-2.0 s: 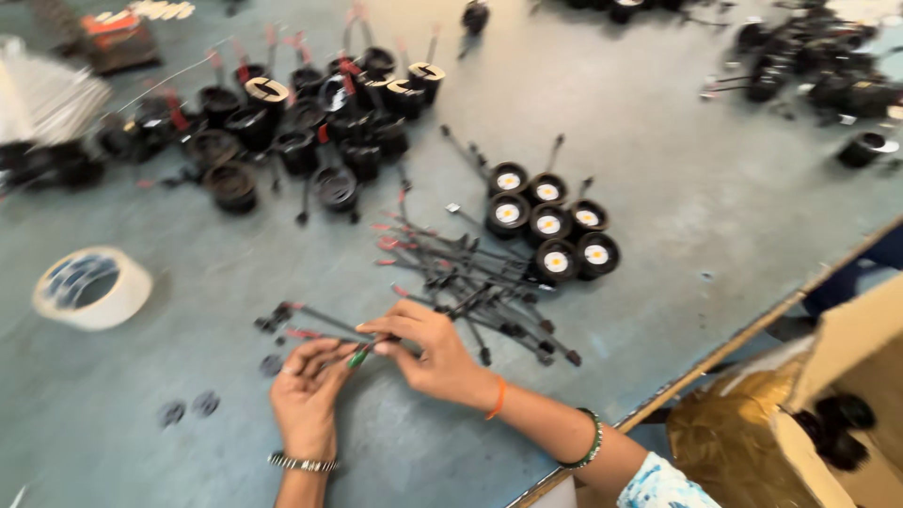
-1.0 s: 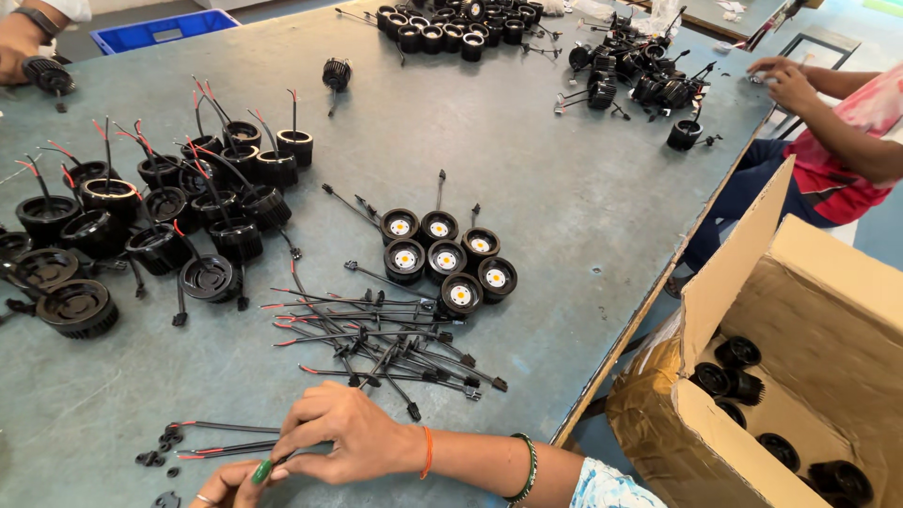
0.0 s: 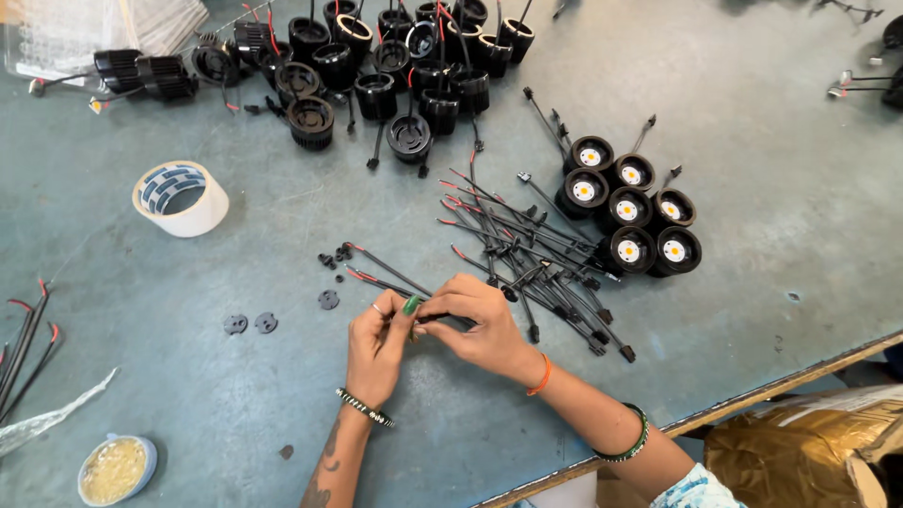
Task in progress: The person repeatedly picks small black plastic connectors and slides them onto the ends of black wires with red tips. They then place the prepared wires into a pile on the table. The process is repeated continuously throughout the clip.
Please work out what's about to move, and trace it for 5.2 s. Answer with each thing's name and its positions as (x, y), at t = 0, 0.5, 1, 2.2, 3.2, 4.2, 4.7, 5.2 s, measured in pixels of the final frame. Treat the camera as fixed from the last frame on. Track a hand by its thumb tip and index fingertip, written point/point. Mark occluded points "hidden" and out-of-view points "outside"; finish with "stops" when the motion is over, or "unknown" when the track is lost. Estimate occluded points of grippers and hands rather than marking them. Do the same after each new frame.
black wire with red tip: (449, 322) (446, 317) (421, 289) (528, 268) hidden hidden hidden hidden
black wire with red tip: hidden hidden hidden hidden (528, 331) (463, 253) (465, 273) (472, 289)
round black plastic disc: (329, 299) (329, 299) (329, 299) (329, 301) (330, 297) (215, 292) (377, 294) (387, 294)
left hand: (409, 305)/(411, 323) (399, 299)/(392, 313) (315, 284)/(319, 299) (333, 309)/(322, 300) (335, 304)/(323, 289) (211, 296)/(208, 278) (380, 288)/(383, 278) (393, 302)/(383, 273)
right hand: (422, 327)/(421, 310) (433, 324)/(434, 312) (452, 289)/(455, 279) (533, 281)/(529, 270) (543, 341)/(545, 337) (444, 251)/(446, 243) (436, 262)/(421, 252) (411, 289)/(409, 280)

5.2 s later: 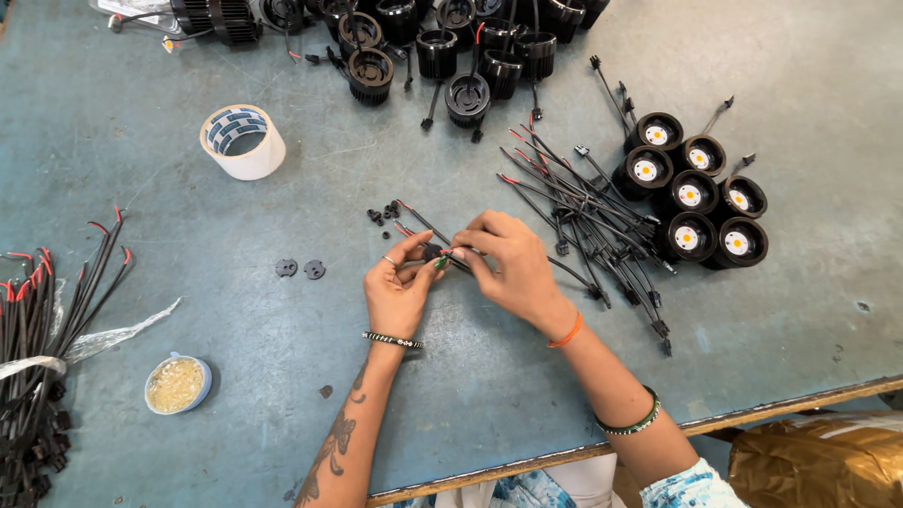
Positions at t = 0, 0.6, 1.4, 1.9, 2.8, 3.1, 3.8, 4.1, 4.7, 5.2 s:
round black plastic disc: (432, 254) (418, 257) (426, 254) (439, 255) (435, 253) (433, 254) (439, 262) (443, 256) (449, 257) (452, 257)
left hand: (436, 263)/(429, 234) (422, 265)/(416, 242) (433, 261)/(423, 235) (438, 257)/(436, 241) (441, 257)/(433, 250) (440, 259)/(431, 244) (445, 266)/(429, 221) (445, 267)/(420, 225) (444, 269)/(443, 249) (446, 271)/(443, 249)

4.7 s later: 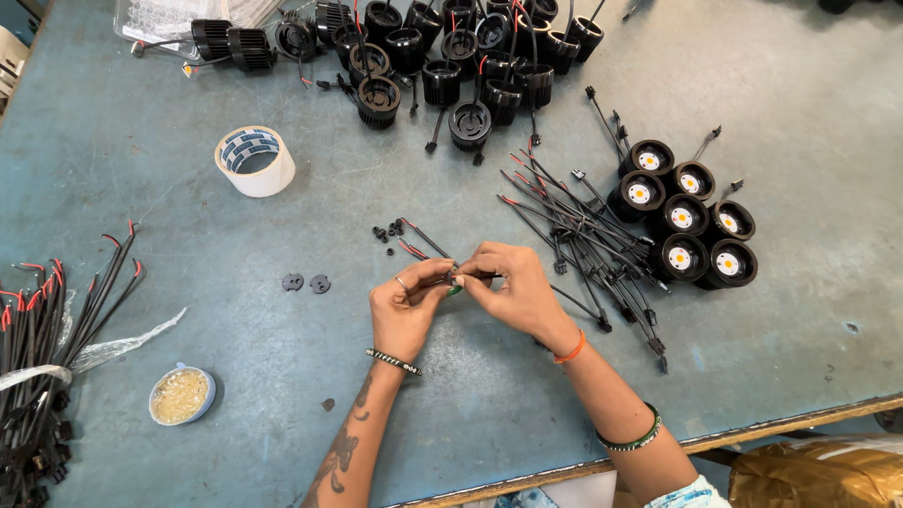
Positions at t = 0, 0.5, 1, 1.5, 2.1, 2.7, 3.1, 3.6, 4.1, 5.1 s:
black wire with red tip: (522, 281) (518, 285) (510, 281) (500, 276) (483, 284) (490, 297) (477, 292) (472, 285) (500, 258) (499, 287)
small black plastic grommet: hidden hidden hidden hidden hidden hidden hidden hidden (364, 234) (419, 270)
left hand: (447, 286)/(446, 266) (449, 287)/(447, 267) (443, 278)/(450, 265) (440, 280)/(436, 258) (428, 276)/(436, 269) (416, 274)/(415, 270) (407, 269)/(406, 266) (393, 258)/(394, 258) (371, 261)/(362, 234) (405, 271)/(412, 261)
right hand: (462, 281)/(461, 275) (463, 278)/(459, 249) (457, 275)/(460, 256) (459, 277)/(455, 272) (443, 289)/(443, 255) (442, 289)/(447, 272) (435, 290)/(436, 263) (439, 284)/(441, 267) (475, 245)/(469, 231) (443, 272)/(444, 260)

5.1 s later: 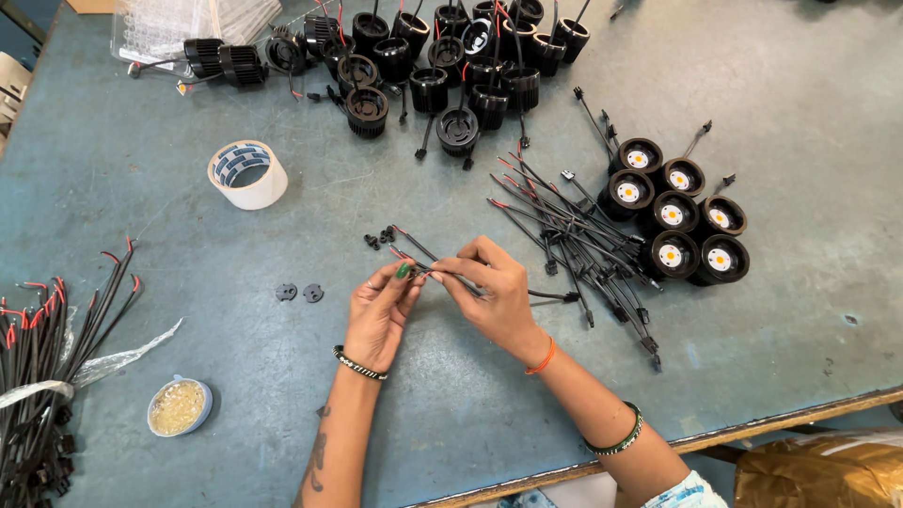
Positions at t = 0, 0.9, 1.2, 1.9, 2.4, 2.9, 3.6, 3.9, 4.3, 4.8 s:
black wire with red tip: (494, 288) (495, 288) (495, 288) (497, 291) (497, 292) (493, 298) (489, 305) (491, 306) (482, 301) (481, 302)
small black plastic grommet: (415, 274) (430, 275) (437, 277) (439, 278) (437, 278) (428, 283) stops
left hand: (402, 275)/(408, 264) (417, 273)/(427, 265) (423, 276)/(431, 267) (425, 275)/(435, 268) (425, 275)/(433, 269) (417, 281)/(423, 272) (409, 280)/(417, 271) (415, 285)/(419, 273) (405, 284)/(411, 278) (420, 294)/(418, 281)
right hand: (436, 274)/(437, 262) (447, 274)/(446, 264) (447, 274)/(447, 263) (448, 275)/(449, 262) (444, 276)/(445, 267) (438, 282)/(433, 270) (431, 282)/(434, 266) (434, 279)/(437, 266) (435, 286)/(432, 277) (437, 290)/(434, 281)

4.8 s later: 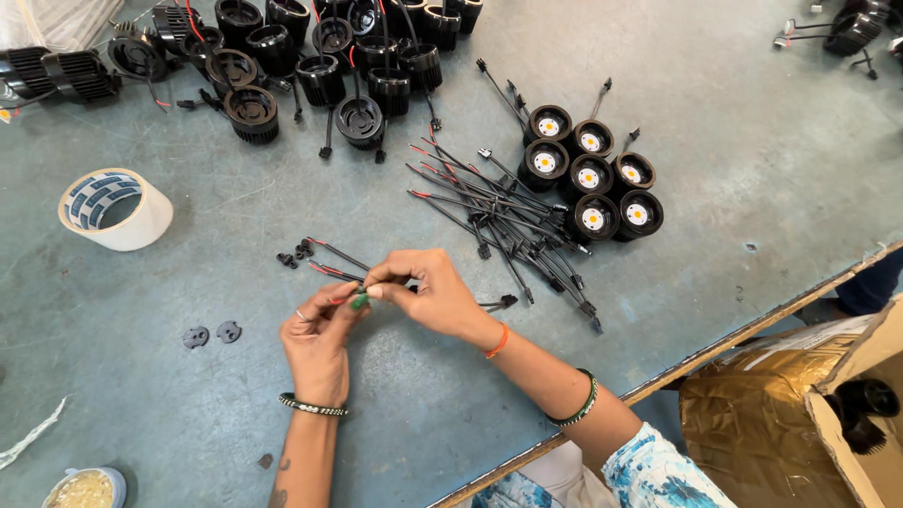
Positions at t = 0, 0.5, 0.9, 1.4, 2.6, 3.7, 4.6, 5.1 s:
black wire with red tip: (423, 296) (415, 288) (421, 296) (360, 293) (406, 296) (437, 244) (430, 255) (430, 255)
left hand: (357, 301)/(352, 287) (337, 293)/(339, 281) (341, 285)/(349, 283) (280, 277)/(286, 274) (362, 281)/(362, 260) (286, 278)/(305, 276) (315, 276)/(325, 278) (314, 276)/(321, 276)
right hand: (374, 294)/(368, 285) (371, 293)/(358, 270) (365, 293)/(363, 282) (362, 297)/(362, 285) (383, 282)/(378, 268) (433, 235)/(433, 228) (497, 250)/(492, 233) (542, 219)/(527, 212)

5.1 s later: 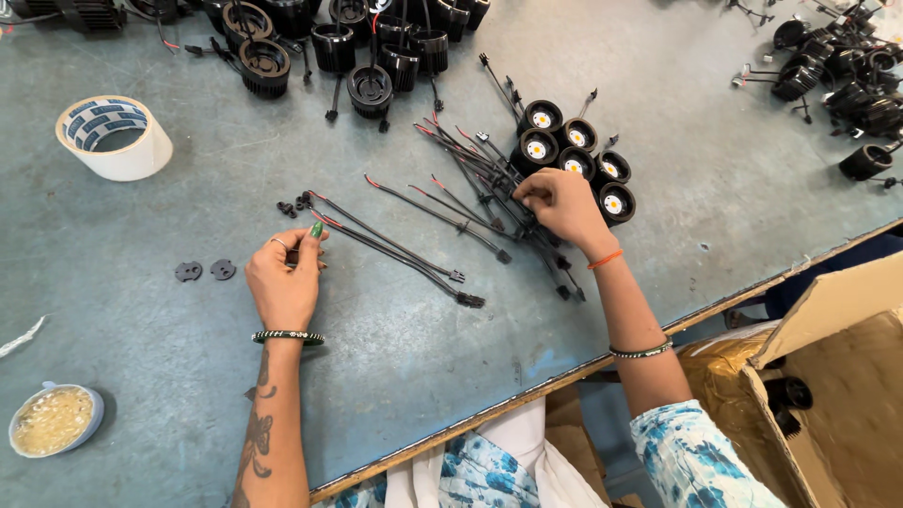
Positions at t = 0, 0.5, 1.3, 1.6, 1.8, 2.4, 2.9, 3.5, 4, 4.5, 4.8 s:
black wire with red tip: hidden hidden hidden hidden hidden hidden (468, 243) (451, 258) (450, 257) (485, 217) (520, 209)
left hand: (313, 230)/(319, 232) (213, 363)/(217, 356) (142, 458)/(154, 455) (141, 450)/(150, 439) (155, 430)/(157, 421) outside (244, 359)/(243, 351) (363, 241)/(367, 241) (373, 247)/(374, 245) (246, 252)/(232, 240) (237, 266)/(221, 263)
right hand: (531, 203)/(518, 195) (526, 274)/(527, 264) (525, 235)/(518, 224) (523, 236)/(517, 230) (517, 224)/(518, 213) (413, 237)/(410, 223) (413, 230)/(414, 225) (402, 261)/(393, 241) (399, 252)/(386, 240) (445, 198)/(436, 185) (477, 178)/(473, 168)

